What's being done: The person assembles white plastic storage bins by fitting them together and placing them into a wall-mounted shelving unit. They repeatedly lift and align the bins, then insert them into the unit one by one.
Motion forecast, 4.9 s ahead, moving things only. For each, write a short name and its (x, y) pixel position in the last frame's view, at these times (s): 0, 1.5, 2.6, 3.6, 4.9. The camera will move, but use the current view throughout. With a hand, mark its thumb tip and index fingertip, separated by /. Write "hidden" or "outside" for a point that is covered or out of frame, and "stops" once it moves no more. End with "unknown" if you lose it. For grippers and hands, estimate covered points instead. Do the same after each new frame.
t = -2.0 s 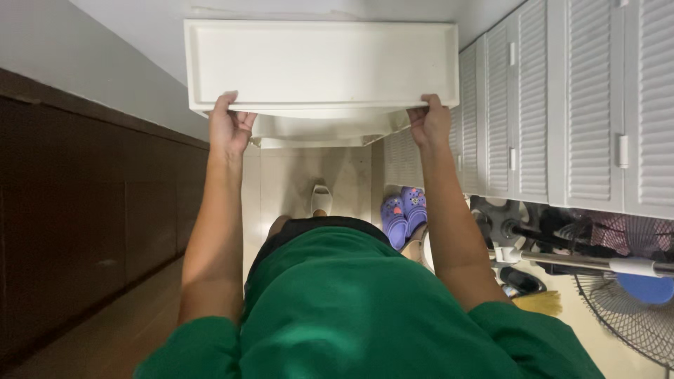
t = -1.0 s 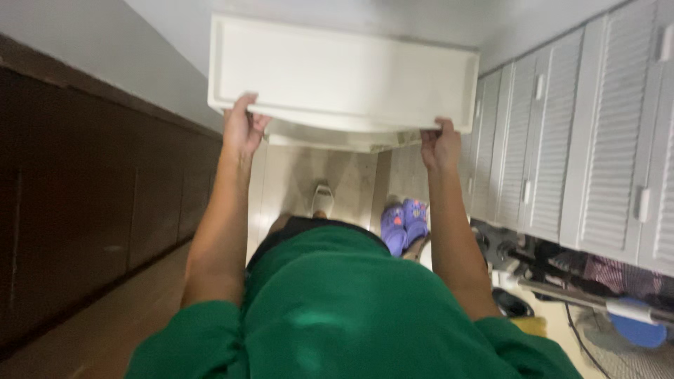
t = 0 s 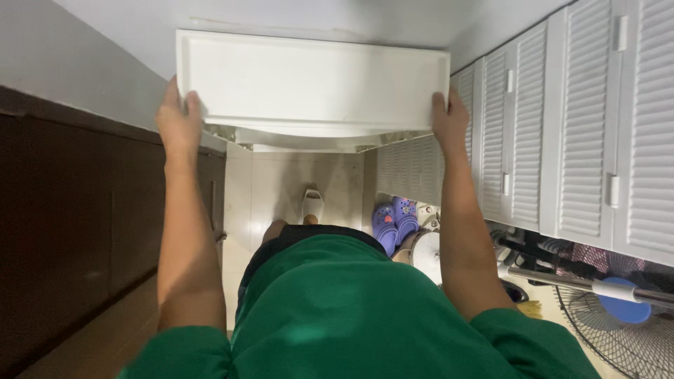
white plastic storage bin: (313, 88) (334, 57) (329, 46) (347, 40) (313, 48)
left hand: (192, 94)/(168, 76) (199, 82)/(185, 66) (194, 77)/(179, 58) (196, 71)/(178, 54) (172, 70)/(172, 58)
right hand: (439, 94)/(443, 84) (454, 83)/(458, 72) (455, 82)/(459, 70) (453, 80)/(464, 72) (305, 58)/(313, 64)

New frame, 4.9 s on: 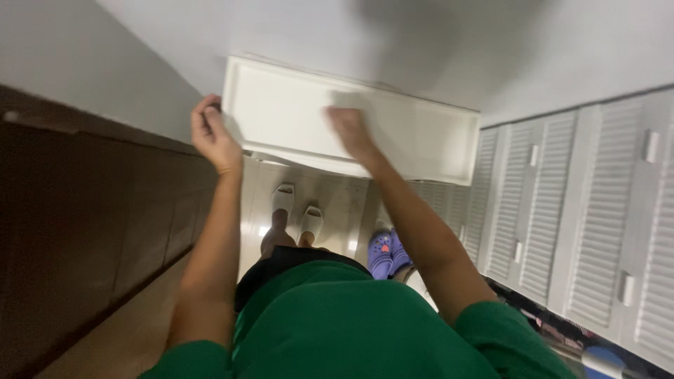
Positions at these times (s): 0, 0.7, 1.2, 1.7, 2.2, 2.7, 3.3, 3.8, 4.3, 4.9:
white plastic storage bin: (348, 124) (329, 119) (325, 154) (338, 171) (315, 178) (317, 168) (328, 172) stops
left hand: (211, 106)/(214, 96) (221, 102)/(216, 94) (296, 126)/(281, 88) (312, 140)/(303, 110) (224, 118)/(206, 101) (225, 116)/(215, 93) (277, 133)/(269, 110) (295, 191)/(299, 149) (329, 269)/(326, 262) outside
right hand: (333, 110)/(339, 115) (228, 75)/(240, 90) (440, 124)/(454, 113) (471, 150)/(479, 135) (458, 162)/(472, 145) (453, 159)/(470, 146) (384, 177)/(421, 145) (353, 212)/(384, 180) (340, 319)/(363, 303) outside

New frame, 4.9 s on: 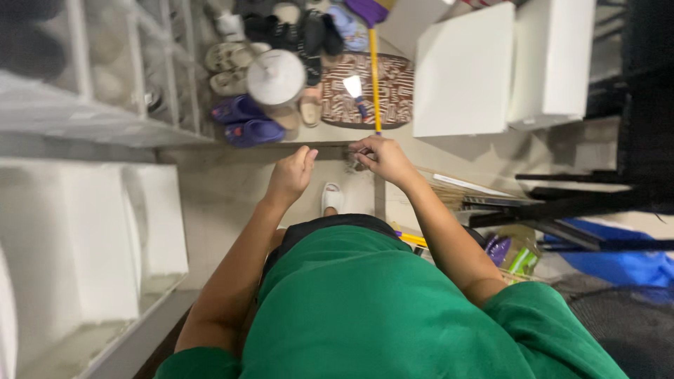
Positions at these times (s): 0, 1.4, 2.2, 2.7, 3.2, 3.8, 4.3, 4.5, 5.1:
white plastic storage bin: (416, 21) (416, 21) outside outside (445, 8) (416, 80) (404, 71) (423, 52) (433, 40)
left hand: (314, 154)/(308, 161) outside outside outside (426, 43)/(421, 38) (430, 122)/(426, 114) (424, 148)/(419, 134) (414, 139)/(411, 126) (481, 14)/outside
right hand: (358, 157)/(352, 147) outside (466, 2)/outside outside (449, 5)/(471, 9) (441, 86)/(457, 89) (443, 98)/(454, 93) (450, 91)/(467, 78) (469, 78)/(483, 54)

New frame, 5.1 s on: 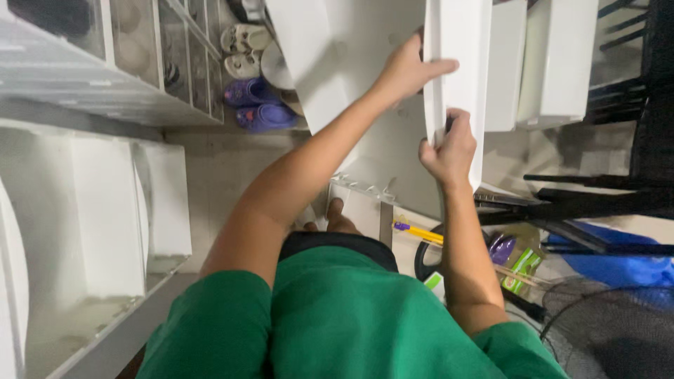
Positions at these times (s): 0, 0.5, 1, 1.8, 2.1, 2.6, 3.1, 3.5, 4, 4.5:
white plastic storage bin: (390, 84) (355, 118) (309, 94) (303, 52) (313, 40) (324, 38) (319, 26) (321, 20) (321, 10) (326, 7)
left hand: (452, 66)/(440, 37) (371, 101)/(367, 98) (319, 107)/(311, 101) (308, 150)/(308, 141) (299, 156)/(298, 148) (292, 139)/(295, 136) (293, 142)/(297, 136) (290, 137)/(291, 131) (295, 135)/(303, 127) (298, 127)/(306, 121)
right hand: (429, 139)/(449, 116) (414, 147)/(417, 131) (415, 93)/(394, 94) (416, 108)/(384, 86) (426, 109)/(391, 81) (426, 108)/(392, 78) (426, 117)/(391, 81) (426, 112)/(391, 74) (422, 107)/(389, 71) (427, 101)/(394, 64)

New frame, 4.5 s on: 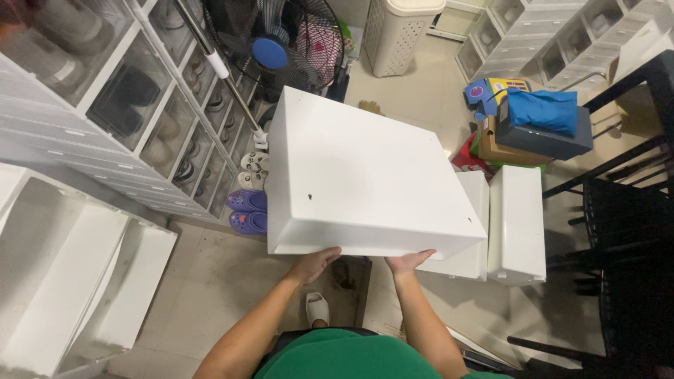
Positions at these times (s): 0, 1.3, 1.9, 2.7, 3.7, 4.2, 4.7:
white plastic storage bin: (371, 177) (158, 293) outside outside outside outside outside
left hand: (336, 248)/(342, 246) (92, 337)/(99, 321) outside unknown
right hand: (439, 248)/(414, 218) (225, 226)/(221, 227) outside outside outside outside outside

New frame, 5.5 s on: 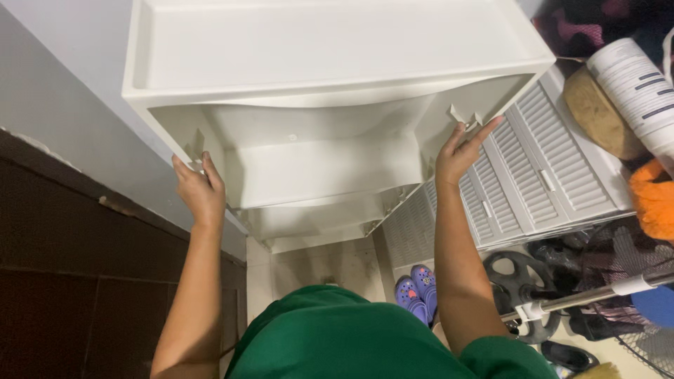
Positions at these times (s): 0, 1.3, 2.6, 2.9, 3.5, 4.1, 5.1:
white plastic storage bin: (332, 105) (324, 101) (323, 110) (329, 111) (326, 103) (318, 100) (322, 111)
left hand: (207, 156)/(178, 151) (214, 152)/(193, 147) (212, 160)/(194, 151) (214, 158)/(197, 152) (213, 143)/(194, 137) (222, 163)/(209, 160) (310, 186)/(286, 164)
right hand: (463, 125)/(503, 121) (451, 124)/(492, 116) (478, 101)/(513, 88) (441, 126)/(469, 108) (425, 125)/(449, 100) (415, 135)/(433, 110) (374, 163)/(386, 145)

